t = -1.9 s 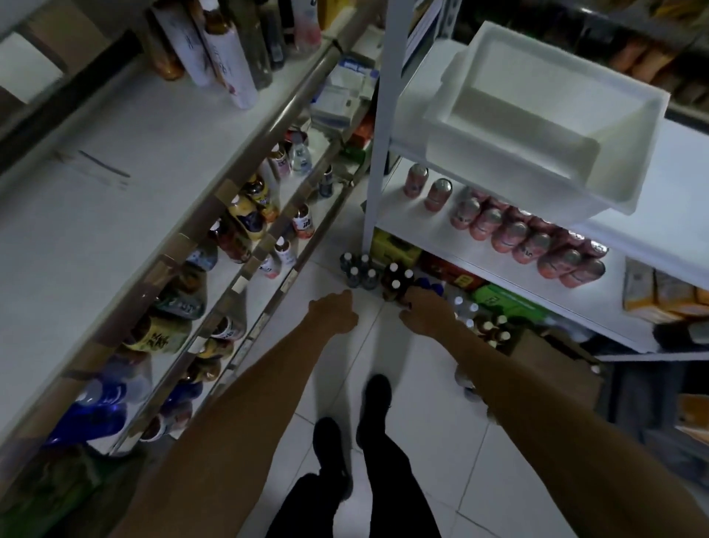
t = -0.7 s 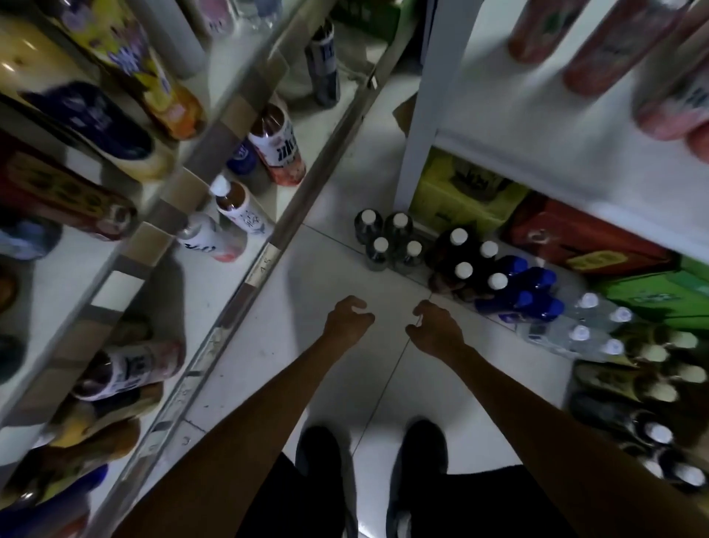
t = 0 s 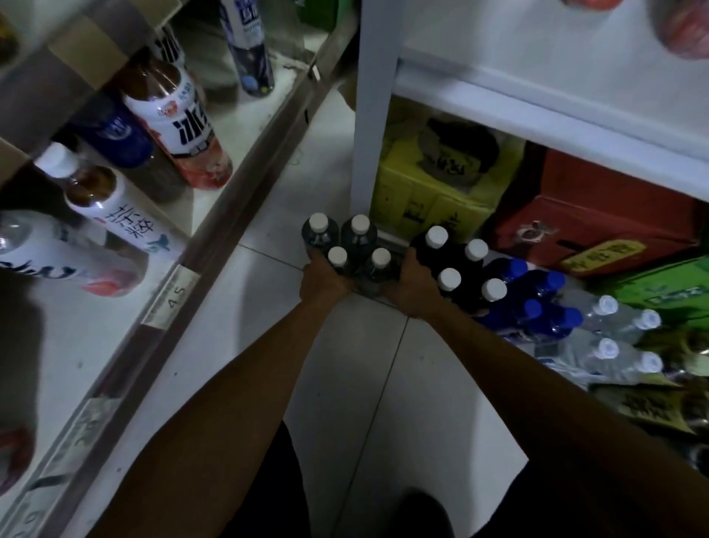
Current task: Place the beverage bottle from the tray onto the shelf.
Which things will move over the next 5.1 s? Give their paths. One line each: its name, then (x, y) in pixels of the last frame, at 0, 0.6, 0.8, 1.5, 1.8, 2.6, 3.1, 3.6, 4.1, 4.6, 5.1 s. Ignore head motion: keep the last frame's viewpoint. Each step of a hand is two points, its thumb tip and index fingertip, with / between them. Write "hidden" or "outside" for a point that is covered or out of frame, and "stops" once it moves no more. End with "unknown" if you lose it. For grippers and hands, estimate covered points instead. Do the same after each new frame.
clear soda bottle with white cap: (339, 267) (299, 258) (267, 256) (271, 232) (278, 222) (307, 267) (303, 506) hidden hidden hidden hidden
clear soda bottle with white cap: (378, 272) (373, 272) (373, 271) (352, 248) (379, 224) (402, 279) (444, 458) hidden hidden hidden hidden
left hand: (365, 273)/(325, 245) (320, 258)/(285, 233) (287, 250)/(252, 215) (290, 199)/(273, 184) (292, 177)/(290, 179) (344, 262)/(320, 234) (390, 478)/(332, 386) unknown
right hand: (378, 281)/(401, 254) (360, 277)/(385, 246) (360, 277)/(383, 245) (346, 238)/(354, 225) (384, 188)/(375, 187) (369, 243)/(371, 252) (381, 443)/(417, 390) unknown

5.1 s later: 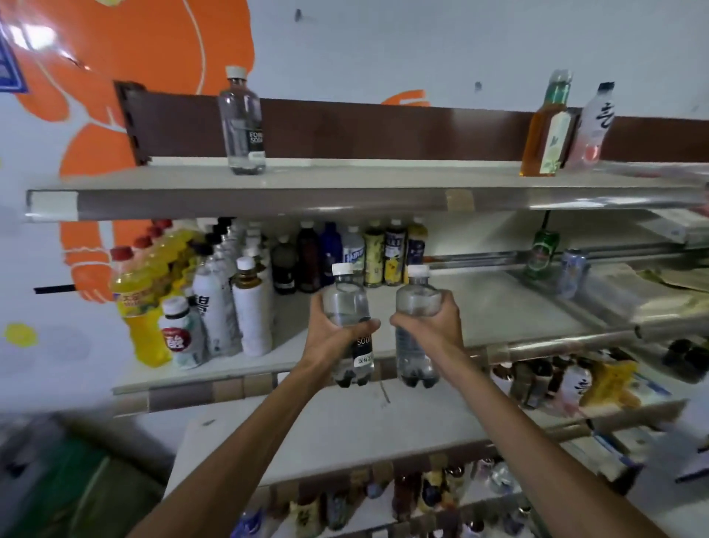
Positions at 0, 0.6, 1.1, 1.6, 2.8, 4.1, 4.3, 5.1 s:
clear soda bottle with white cap: (349, 327) (315, 314) (310, 294) (308, 295) (290, 274) (285, 254) stops
clear soda bottle with white cap: (418, 328) (364, 310) (367, 291) (364, 291) (343, 270) (290, 286) stops
left hand: (380, 324)/(337, 290) (337, 316)/(307, 294) (329, 298)/(287, 282) (321, 319)/(310, 316) (295, 292)/(281, 290) (307, 333)/(298, 325) stops
right hand: (392, 319)/(419, 297) (336, 306)/(364, 281) (343, 292)/(364, 268) (343, 292)/(359, 269) (323, 273)/(339, 252) (279, 311)/(293, 289) (279, 319)/(287, 296) (274, 317)/(286, 302)

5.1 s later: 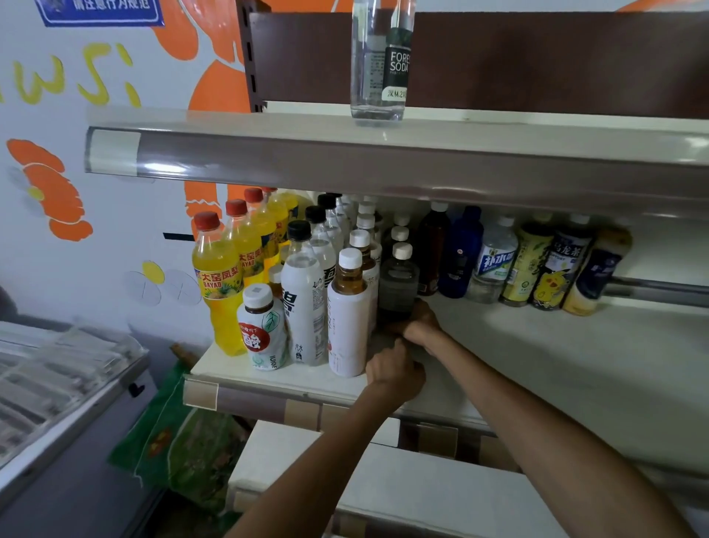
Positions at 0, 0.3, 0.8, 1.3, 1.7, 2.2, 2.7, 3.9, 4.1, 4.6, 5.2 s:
left hand: (415, 355)/(404, 343) (415, 357)/(403, 347) (417, 364)/(406, 343) (426, 401)/(417, 381) (517, 492)/(526, 456) outside outside outside outside outside outside
right hand: (372, 326)/(389, 304) (367, 323)/(385, 308) (410, 337)/(422, 322) (452, 384)/(457, 371) (553, 494)/(562, 463) outside unknown

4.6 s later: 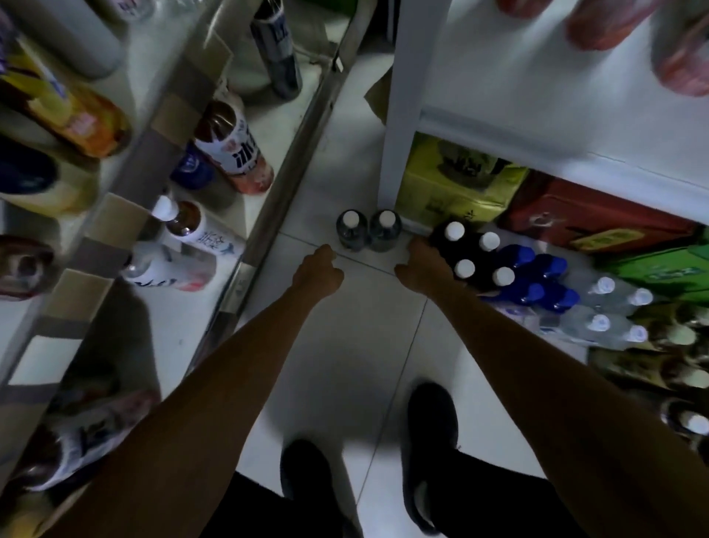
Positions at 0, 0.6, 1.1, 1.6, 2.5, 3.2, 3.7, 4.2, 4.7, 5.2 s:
clear soda bottle with white cap: (352, 230) (352, 228) (348, 235) (320, 234) (303, 219) (300, 229) (302, 311) hidden hidden hidden
clear soda bottle with white cap: (384, 230) (380, 233) (381, 230) (379, 232) (394, 240) (380, 211) (381, 278) outside hidden hidden
left hand: (335, 270)/(331, 254) (368, 237)/(345, 221) (363, 246)/(340, 229) (334, 214)/(319, 194) (315, 190)/(291, 185) (326, 206)/(301, 196) (343, 306)/(310, 279) unknown
right hand: (396, 265)/(412, 245) (375, 228)/(384, 226) (377, 239)/(390, 207) (367, 240)/(390, 210) (380, 244)/(391, 215) (355, 184)/(358, 184) (349, 278)/(362, 263) unknown

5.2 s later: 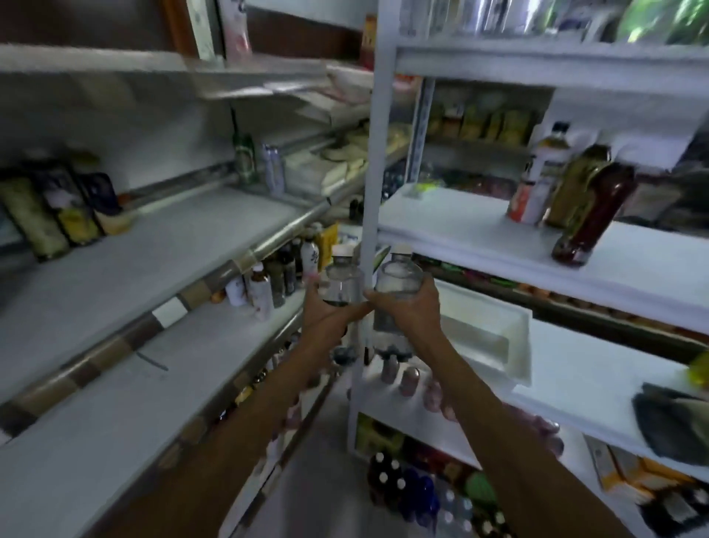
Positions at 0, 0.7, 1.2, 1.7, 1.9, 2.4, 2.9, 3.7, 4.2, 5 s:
clear soda bottle with white cap: (341, 305) (258, 217) (61, 248) outside outside outside outside outside stops
clear soda bottle with white cap: (397, 305) (349, 213) (170, 226) (2, 287) outside outside outside outside outside outside
left hand: (380, 301)/(339, 281) (304, 213)/(247, 193) (128, 234)/(60, 227) outside outside outside outside outside outside outside
right hand: (362, 288)/(400, 270) (308, 202)/(360, 173) (124, 230)/(169, 194) outside outside outside outside outside outside outside

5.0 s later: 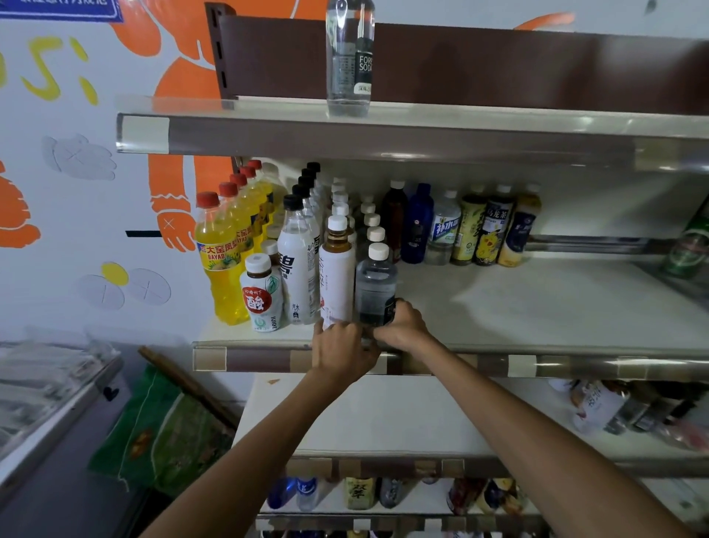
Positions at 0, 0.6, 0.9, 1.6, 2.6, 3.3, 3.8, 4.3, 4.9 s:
left hand: (373, 337)/(361, 334) (399, 356)/(392, 343) (449, 410)/(440, 394) outside/(560, 531) outside outside outside outside outside
right hand: (360, 331)/(382, 311) (448, 359)/(455, 340) (504, 426)/(513, 410) outside outside outside outside outside outside

